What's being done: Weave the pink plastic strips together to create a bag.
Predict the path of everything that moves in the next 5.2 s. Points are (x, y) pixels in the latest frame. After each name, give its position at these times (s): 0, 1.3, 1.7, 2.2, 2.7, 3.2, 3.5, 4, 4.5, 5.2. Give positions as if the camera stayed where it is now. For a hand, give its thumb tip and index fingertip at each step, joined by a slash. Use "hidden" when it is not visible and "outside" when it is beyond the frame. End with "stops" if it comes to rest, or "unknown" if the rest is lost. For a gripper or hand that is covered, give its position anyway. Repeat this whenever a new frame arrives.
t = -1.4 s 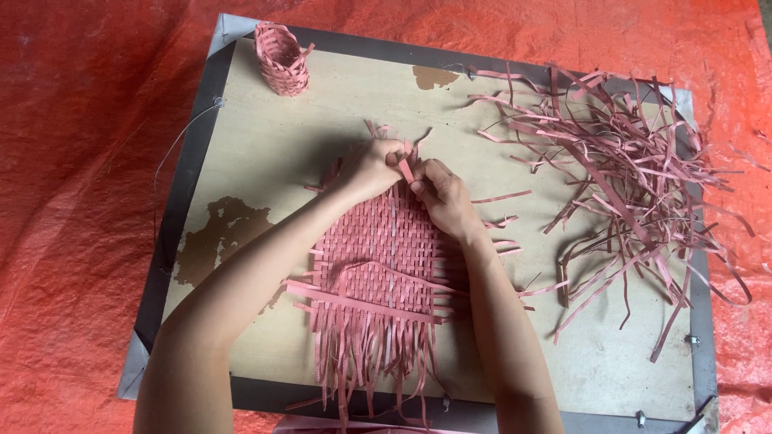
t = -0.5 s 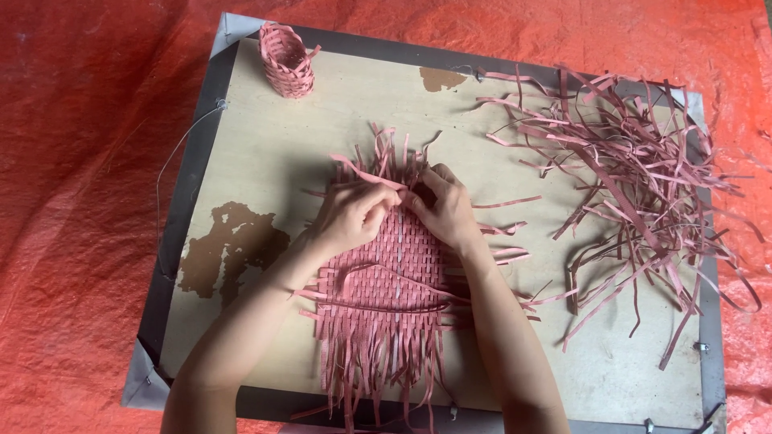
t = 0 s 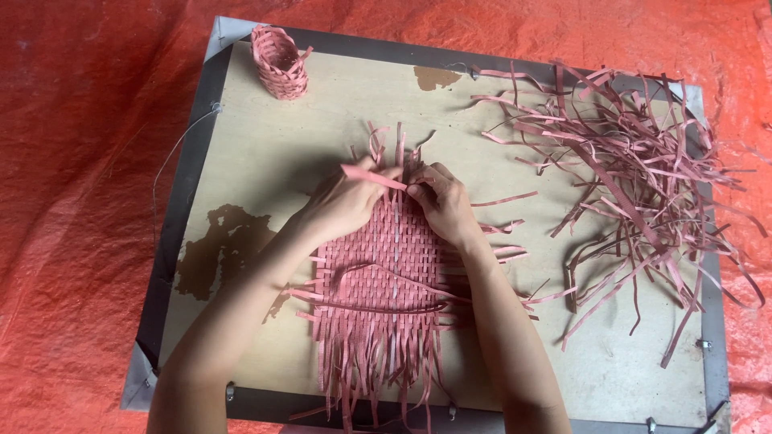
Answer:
left hand: (376, 190)/(398, 180) (400, 172)/(391, 178) (379, 181)/(376, 178) (385, 192)/(397, 186) (365, 191)/(377, 191) (365, 193)/(380, 193) (343, 154)/(370, 135) (356, 154)/(365, 183) (387, 163)/(385, 156) (374, 153)/(371, 149)
right hand: (411, 188)/(412, 185) (410, 184)/(411, 184) (412, 185)/(415, 184) (404, 188)/(411, 188) (411, 188)/(422, 178) (404, 191)/(395, 177) (402, 191)/(399, 185) stops

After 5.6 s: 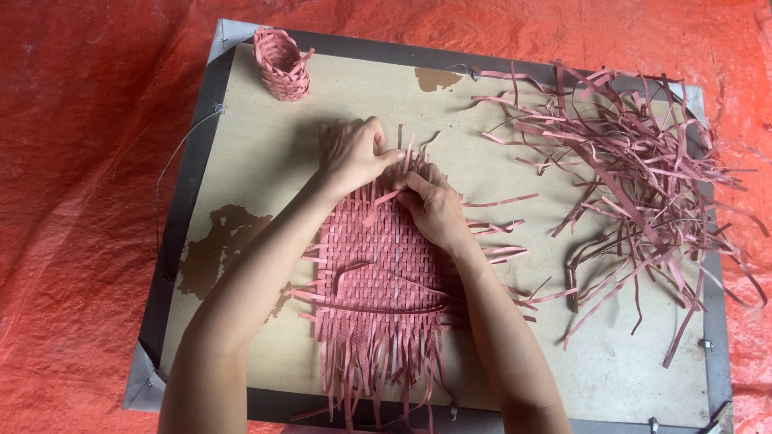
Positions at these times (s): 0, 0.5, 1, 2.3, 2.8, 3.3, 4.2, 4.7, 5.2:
flat pink plastic weaving strip: (387, 197) (394, 190) (388, 179) (372, 187) (372, 189) (375, 187) (380, 186) (385, 187) (372, 187)
left hand: (395, 152)/(378, 149) (400, 148)/(403, 106) (376, 228)/(379, 234) (354, 193)/(366, 191) (378, 173)/(370, 168) (369, 180)/(371, 175) (385, 166)/(384, 164) (393, 165)/(399, 163) (356, 208)/(366, 204)
right hand: (401, 194)/(398, 189) (401, 194)/(401, 185) (403, 192)/(403, 181) (394, 197)/(401, 189) (394, 195)/(402, 189) (393, 194)/(406, 191) (393, 201)/(394, 177) stops

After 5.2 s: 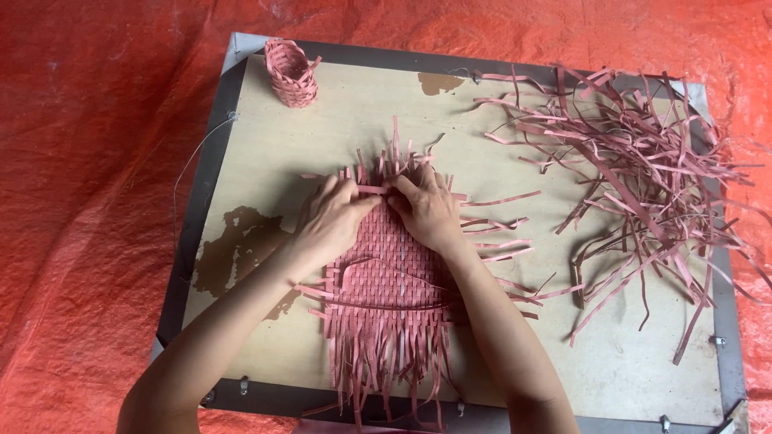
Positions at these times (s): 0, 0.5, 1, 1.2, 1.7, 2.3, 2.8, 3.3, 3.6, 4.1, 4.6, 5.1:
left hand: (359, 210)/(369, 206) (362, 216)/(379, 197) (365, 211)/(379, 191) (368, 207)/(374, 188) (379, 187)/(380, 186) (369, 204)/(376, 197) (348, 198)/(355, 193) (354, 205)/(366, 194) (339, 238)/(342, 240) (360, 171)/(361, 177) (383, 175)/(369, 182) (359, 201)/(354, 197)

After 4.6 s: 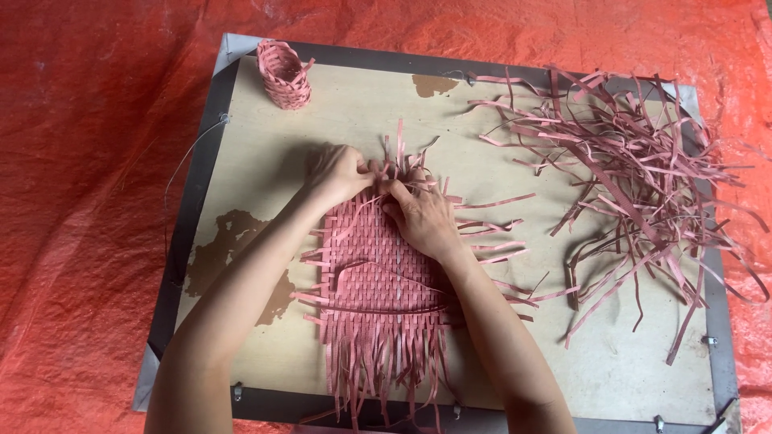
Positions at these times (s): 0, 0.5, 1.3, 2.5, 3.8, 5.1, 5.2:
flat pink plastic weaving strip: (368, 201) (370, 197) (363, 193) (344, 202) (352, 198) (341, 199) (341, 199)
left hand: (378, 175)/(364, 182) (354, 201)/(349, 197) (352, 202)/(355, 196) (296, 176)/(313, 171) (345, 202)/(343, 196) (332, 205)/(340, 189) (337, 197)/(338, 187)
right hand: (384, 205)/(384, 190) (388, 207)/(388, 188) (381, 204)/(375, 183) (358, 195)/(354, 193) (363, 192)/(361, 189) (361, 195)/(369, 192) (359, 195)/(368, 192)

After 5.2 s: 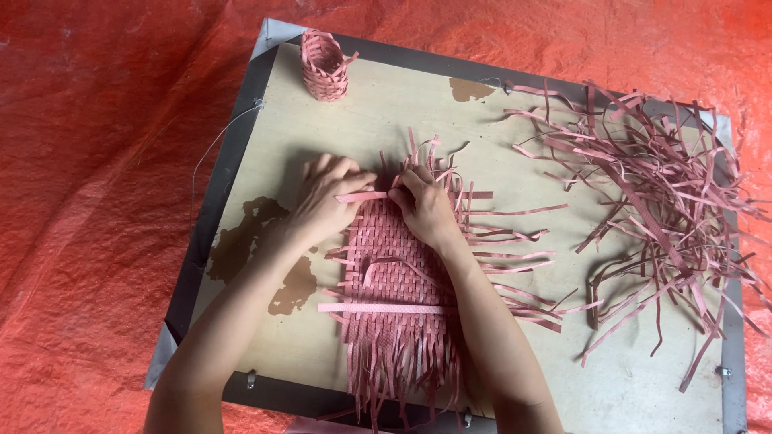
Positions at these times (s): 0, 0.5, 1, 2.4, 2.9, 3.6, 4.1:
left hand: (368, 193)/(369, 183) (381, 185)/(375, 183) (381, 215)/(379, 215) (388, 192)/(387, 186) (370, 193)/(375, 189) (383, 187)/(382, 172) (384, 187)/(389, 173)

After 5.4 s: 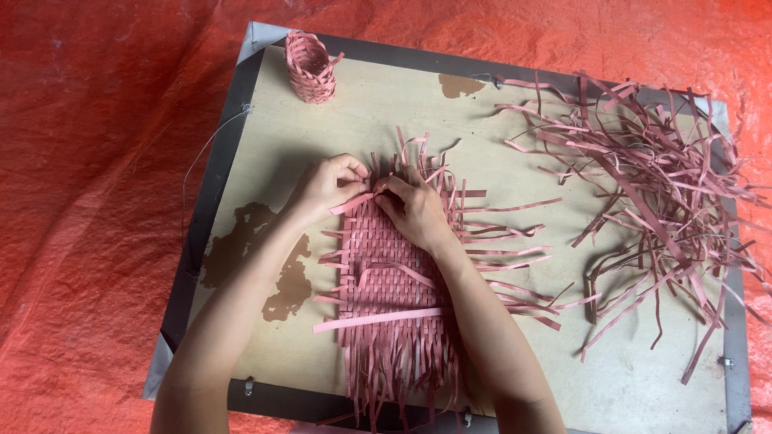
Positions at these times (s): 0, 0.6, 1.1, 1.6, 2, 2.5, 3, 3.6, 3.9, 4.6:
flat pink plastic weaving strip: (359, 199) (363, 198) (358, 199) (365, 192) (360, 195) (361, 197) (376, 183) stops
left hand: (364, 189)/(367, 175) (377, 186)/(377, 166) (374, 186)/(372, 170) (376, 193)/(375, 170) (369, 190)/(376, 175) (377, 189)/(381, 176) (369, 190)/(372, 173) (375, 186)/(369, 178) (374, 188)/(371, 180) (374, 178)/(381, 169)
right hand: (380, 199)/(377, 190) (374, 202)/(368, 164) (372, 201)/(380, 170) (366, 210)/(373, 179) (372, 199)/(377, 185) (369, 203)/(381, 184) (375, 195)/(382, 183) stops

